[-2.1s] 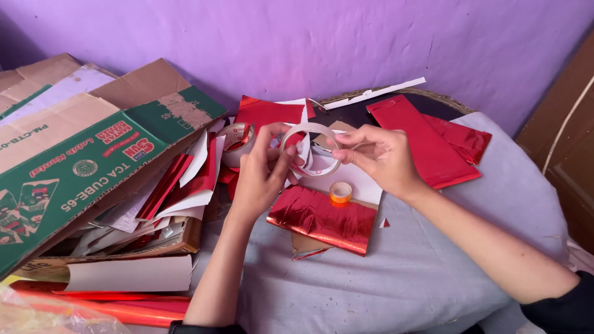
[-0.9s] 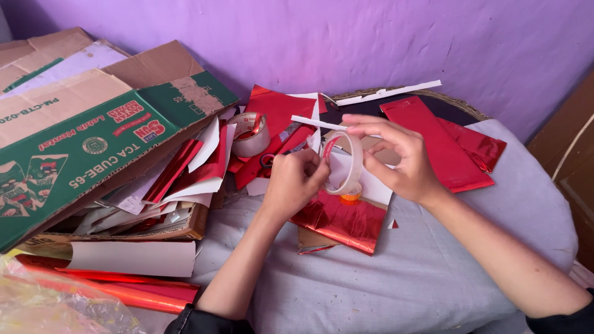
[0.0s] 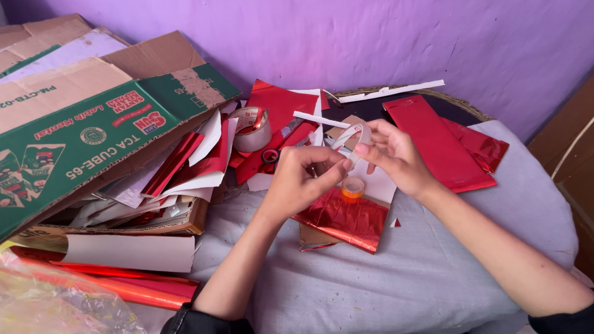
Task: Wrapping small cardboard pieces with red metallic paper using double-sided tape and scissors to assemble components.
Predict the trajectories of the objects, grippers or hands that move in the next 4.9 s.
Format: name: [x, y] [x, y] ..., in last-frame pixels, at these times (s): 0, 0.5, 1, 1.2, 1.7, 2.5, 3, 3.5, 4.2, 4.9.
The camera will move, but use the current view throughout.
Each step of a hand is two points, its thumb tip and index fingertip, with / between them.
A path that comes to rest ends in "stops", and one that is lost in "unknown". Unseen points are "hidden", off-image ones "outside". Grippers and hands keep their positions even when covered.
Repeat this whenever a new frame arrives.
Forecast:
white double-sided tape roll: [352, 145] [354, 146] [355, 147] [357, 146] [366, 140] [355, 139] [355, 144] [355, 146] [354, 153] [346, 151]
left hand: [343, 167]/[346, 174] [344, 177]/[347, 171] [342, 179]/[350, 169] [342, 177]/[354, 154] [339, 169]/[355, 148] [333, 147]/[346, 133] [334, 161]/[351, 143] [338, 163]/[351, 141] [345, 155]/[342, 158] [342, 172]/[346, 154]
right hand: [359, 147]/[354, 131] [362, 140]/[356, 132] [363, 139]/[357, 134] [382, 119]/[358, 137] [392, 106]/[348, 143] [365, 139]/[368, 136] [374, 142]/[379, 138] [376, 141]/[378, 138] [385, 143]/[378, 152] [373, 146]/[375, 141]

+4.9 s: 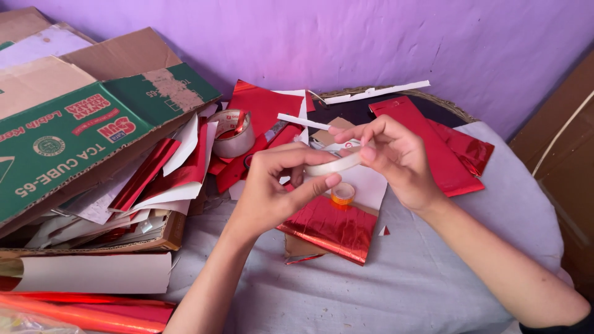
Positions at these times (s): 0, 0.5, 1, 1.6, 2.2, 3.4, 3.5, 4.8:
white double-sided tape roll: [335, 161] [351, 163] [358, 146] [341, 164] [335, 173] [352, 169] [356, 169] [366, 181]
left hand: [332, 184]/[335, 164] [330, 187]/[343, 167] [331, 183]/[341, 157] [339, 188]/[347, 173] [339, 192]/[339, 183] [344, 184]/[351, 169] [346, 183]/[351, 174] [367, 191]/[364, 183]
right hand: [364, 155]/[366, 150] [373, 137]/[361, 146] [399, 113]/[367, 133] [350, 177]/[355, 164] [353, 182]/[350, 177] [367, 165]/[362, 166] [365, 164]/[359, 172] [377, 172]/[377, 183]

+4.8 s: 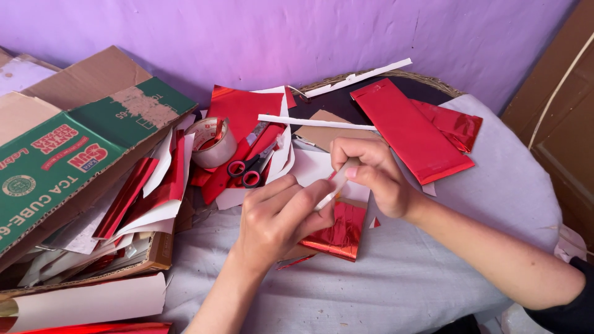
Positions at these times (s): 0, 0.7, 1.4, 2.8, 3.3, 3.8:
white double-sided tape roll: [336, 183] [281, 165] [313, 164] [304, 213] [332, 204] [334, 179]
left hand: [336, 195]/[331, 187] [315, 176]/[303, 164] [321, 169]/[313, 157] [285, 155]/[285, 153] [262, 148]/[254, 137] [247, 183]/[236, 171]
right hand: [346, 172]/[351, 181] [308, 174]/[308, 167] [333, 146]/[334, 148] [301, 192]/[296, 171] [322, 167]/[314, 145] [331, 155]/[324, 136]

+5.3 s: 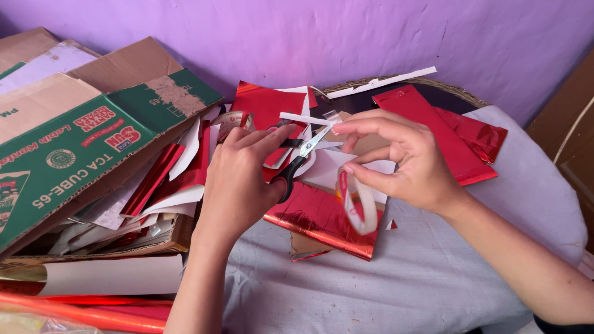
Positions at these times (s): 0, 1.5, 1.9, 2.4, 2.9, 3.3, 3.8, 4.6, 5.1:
white double-sided tape roll: [357, 200] [356, 205] [362, 204] [355, 199] [350, 201] [352, 198] [345, 179] [228, 132] [244, 148]
black-handled scissors: [298, 156] [303, 169] [298, 163] [310, 179] [315, 175] [298, 178] [321, 169] [252, 144] [262, 136]
left hand: [277, 182]/[291, 129] [280, 192]/[297, 162] [274, 196]/[285, 158] [280, 201]/[297, 160] [288, 187]/[302, 162] [285, 192]/[288, 164] [351, 197]/[336, 179] [222, 144]/[223, 140] [310, 156]/[312, 146]
right hand: [344, 166]/[338, 129] [347, 173]/[328, 152] [348, 173]/[332, 131] [348, 157]/[339, 116] [355, 163]/[335, 123] [356, 165]/[337, 111] [384, 144]/[372, 73] [373, 147]/[343, 103] [368, 161]/[336, 109]

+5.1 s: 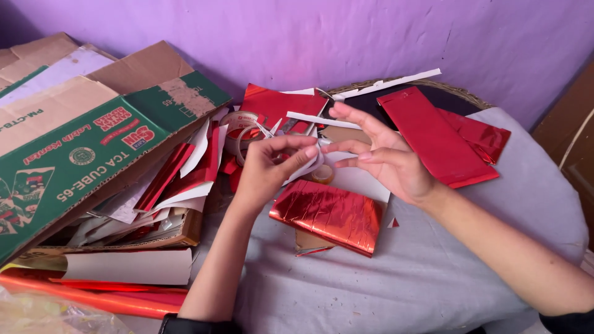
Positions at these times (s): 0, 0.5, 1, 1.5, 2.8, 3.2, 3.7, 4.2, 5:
cardboard piece partly wrapped in red foil paper: [329, 212] [329, 212] [335, 212] [327, 221] [317, 176] [315, 175] [316, 175] [317, 174] [323, 174]
left hand: [312, 153]/[314, 144] [310, 151]/[309, 147] [322, 201]/[324, 156] [321, 209]/[328, 147] [306, 164]/[306, 157] [313, 168]/[312, 160] [310, 161]/[309, 152] [315, 159]/[309, 151] [314, 163]/[313, 160]
right hand: [366, 158]/[336, 109] [341, 181]/[333, 132] [354, 204]/[341, 162] [347, 211]/[342, 167] [338, 163]/[337, 119] [336, 161]/[336, 124] [338, 160]/[337, 130] [336, 159]/[333, 125] [334, 161]/[330, 126]

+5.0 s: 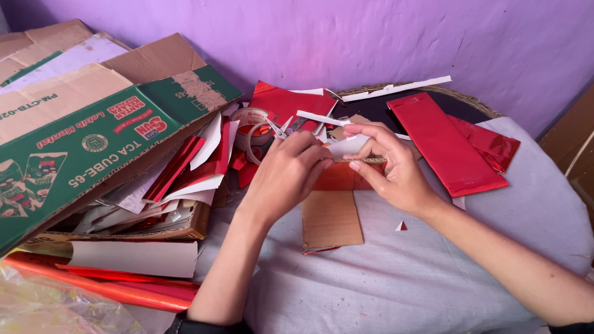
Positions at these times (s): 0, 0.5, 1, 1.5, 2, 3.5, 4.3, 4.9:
cardboard piece partly wrapped in red foil paper: [343, 173] [331, 175] [332, 173] [327, 175] [329, 174] [331, 174] [319, 112] [356, 119]
left hand: [328, 162]/[326, 159] [327, 145]/[323, 126] [329, 150]/[328, 134] [298, 130]/[303, 131] [300, 172]/[299, 158] [300, 165]/[303, 154] [275, 122]/[273, 121] [304, 140]/[301, 141]
right hand: [348, 161]/[346, 126] [345, 167]/[338, 138] [344, 172]/[332, 145] [349, 163]/[338, 138] [352, 161]/[343, 136] [353, 159]/[346, 146] [401, 118]/[405, 117] [364, 148]/[362, 137]

